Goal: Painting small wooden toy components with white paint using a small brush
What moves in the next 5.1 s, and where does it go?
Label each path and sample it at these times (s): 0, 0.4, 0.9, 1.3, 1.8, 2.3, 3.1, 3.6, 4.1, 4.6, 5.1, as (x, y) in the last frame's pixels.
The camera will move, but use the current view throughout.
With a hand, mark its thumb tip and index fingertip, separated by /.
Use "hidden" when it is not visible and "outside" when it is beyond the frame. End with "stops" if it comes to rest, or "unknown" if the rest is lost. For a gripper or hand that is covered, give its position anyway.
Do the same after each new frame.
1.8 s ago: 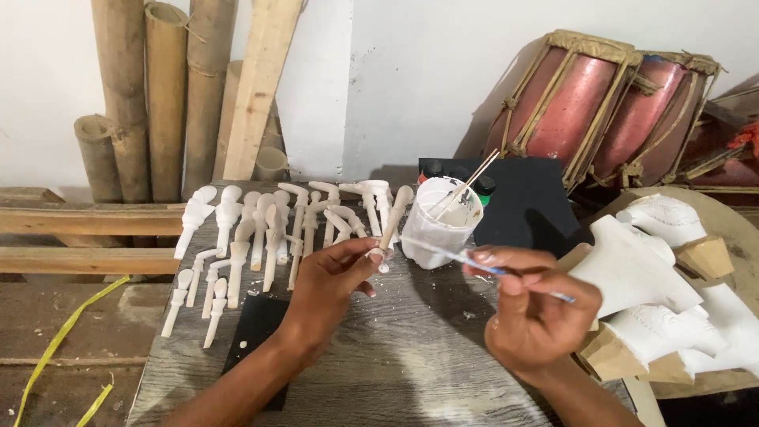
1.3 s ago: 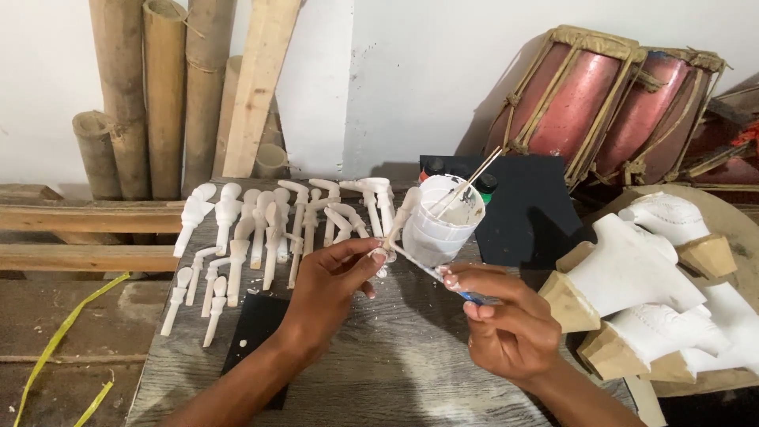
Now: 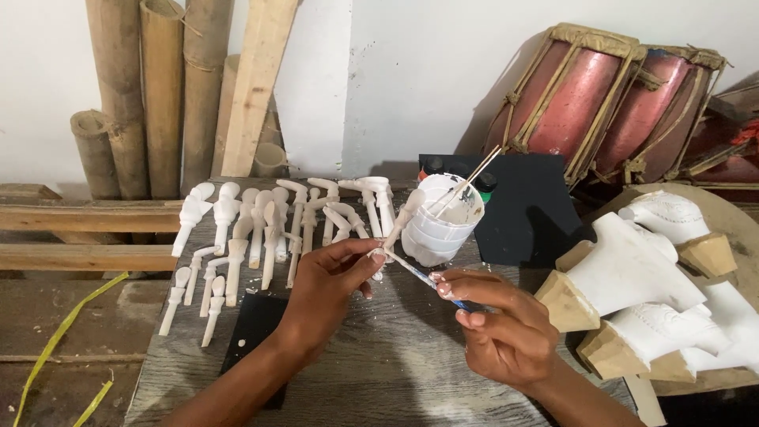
small blue-handled paintbrush: (436, 287) (447, 281) (452, 272) (451, 271) (453, 275) (453, 276) (462, 289) (461, 294) (460, 292) (459, 287) (449, 288)
left hand: (380, 258)/(388, 245) (379, 258)/(386, 249) (380, 263)/(382, 255) (382, 263)/(385, 254) (383, 267)/(382, 257) (384, 266)/(380, 256) (385, 268)/(380, 257) (387, 270)/(382, 261) (388, 271)/(380, 261) (390, 274)/(381, 263) (384, 267)/(384, 259)
right hand: (467, 320)/(472, 317) (469, 311)/(470, 309) (477, 302)/(489, 307) (479, 302)/(485, 309) (476, 309)/(484, 305) (478, 309)/(478, 308) (487, 304)/(502, 307) (488, 313)/(495, 312) (487, 309)/(491, 310) (492, 309)/(498, 309) (482, 317)/(482, 318)

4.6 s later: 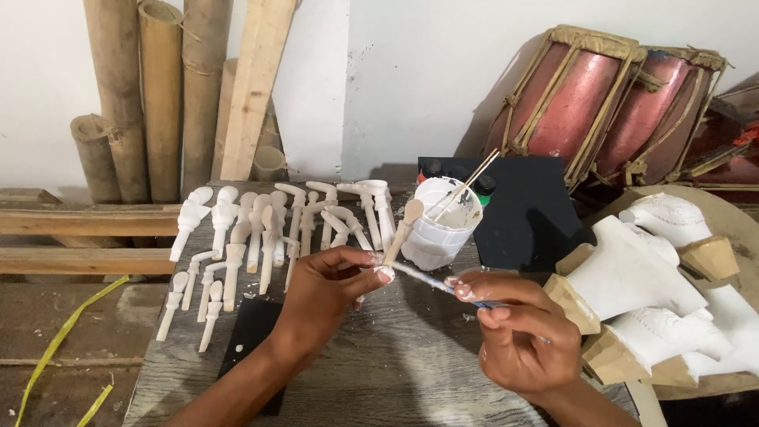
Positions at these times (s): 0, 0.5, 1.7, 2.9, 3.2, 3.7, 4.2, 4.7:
small blue-handled paintbrush: (457, 292) (446, 292) (433, 296) (447, 291) (447, 288) (441, 297) (437, 294) (434, 281)
left hand: (388, 277)/(379, 266) (382, 271)/(382, 263) (379, 267)/(377, 267) (380, 273)/(366, 275) (379, 273)/(366, 277) (381, 273)/(366, 277) (378, 274)/(368, 280) (372, 262)/(364, 273)
right hand: (490, 314)/(496, 314) (480, 322)/(480, 323) (468, 336)/(463, 331) (476, 335)/(471, 325) (485, 331)/(486, 323) (479, 333)/(478, 326) (482, 330)/(480, 322) (470, 320)/(470, 313)

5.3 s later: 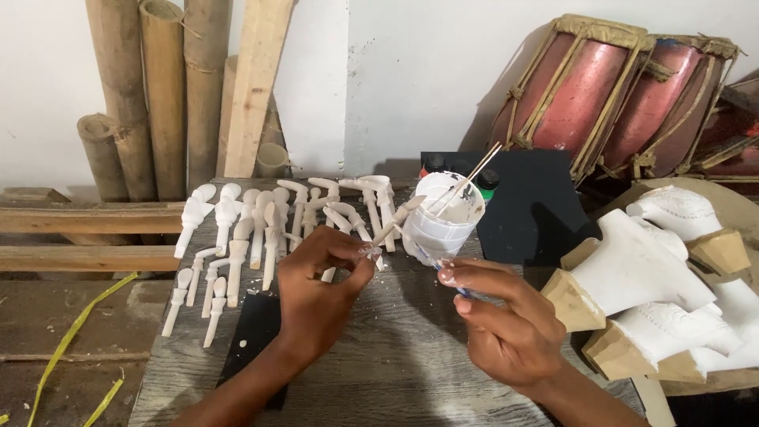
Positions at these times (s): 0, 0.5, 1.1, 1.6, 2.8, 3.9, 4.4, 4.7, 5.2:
small blue-handled paintbrush: (444, 272) (436, 272) (444, 274) (461, 273) (453, 270) (434, 291) (443, 281) (443, 284) (431, 304)
carved wooden puppet arm: (396, 221) (399, 215) (400, 214) (403, 214) (393, 222) (398, 231) (400, 231) (405, 240) (407, 252)
left hand: (369, 259)/(365, 264) (376, 255)/(372, 253) (378, 259)/(375, 256) (381, 261)/(376, 257) (378, 261)/(372, 254) (366, 265)/(356, 264) (373, 272)/(365, 271) (376, 280)/(377, 288) (394, 294)/(383, 304)
right hand: (465, 300)/(465, 302) (472, 299)/(472, 297) (479, 301)/(479, 295) (485, 284)/(492, 282) (490, 298)/(490, 302) (468, 316)/(465, 313) (474, 301)/(478, 301) (478, 312)/(475, 306) (467, 347)/(459, 331)

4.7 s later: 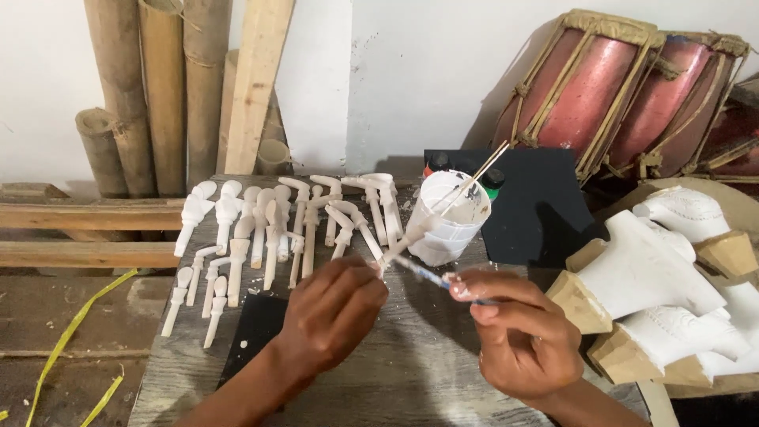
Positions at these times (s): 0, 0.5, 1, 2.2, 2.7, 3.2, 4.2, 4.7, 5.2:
small blue-handled paintbrush: (448, 286) (436, 306) (443, 319) (444, 315) (464, 300) (444, 315) (441, 288) (439, 296) (462, 288)
carved wooden puppet arm: (409, 240) (411, 253) (415, 259) (412, 258) (410, 255) (402, 249) (389, 233) (391, 235) (386, 232)
left hand: (379, 280)/(380, 288) (398, 296)/(386, 305) (411, 311)/(390, 317) (401, 302)/(387, 308) (396, 303)/(390, 308) (389, 294)/(387, 301) (377, 284)/(375, 291) (377, 288)/(376, 293) (371, 283)/(370, 291)
right hand: (484, 315)/(481, 309) (473, 351)/(465, 334) (459, 347)/(461, 336) (465, 355)/(463, 343) (484, 337)/(489, 327) (463, 340)/(464, 327) (464, 340)/(456, 322) (476, 362)/(463, 325) (479, 345)/(469, 312)

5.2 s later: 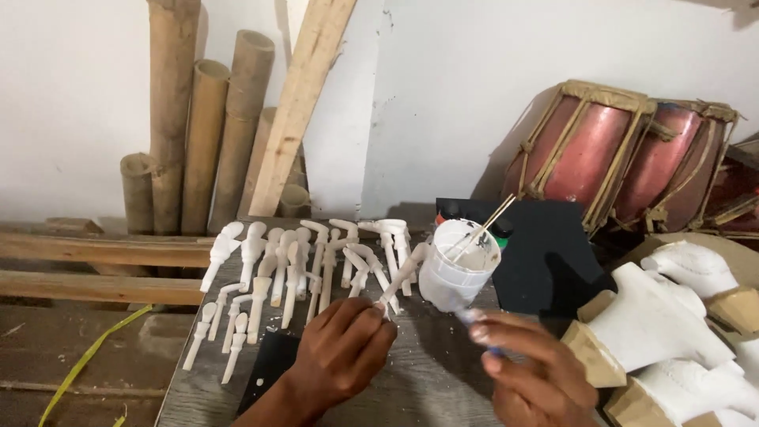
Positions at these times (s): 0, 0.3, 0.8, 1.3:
small blue-handled paintbrush: (477, 329) (475, 318) (469, 335) (482, 354)
carved wooden puppet arm: (404, 273) (410, 272) (389, 257) (232, 296)
left hand: (389, 321)/(388, 329) (390, 304)/(391, 327) (373, 292)/(378, 297) (216, 329)/(223, 332)
right hand: (493, 385)/(483, 351) (502, 357)/(493, 349) (498, 374)/(496, 358) (507, 388)/(507, 371)

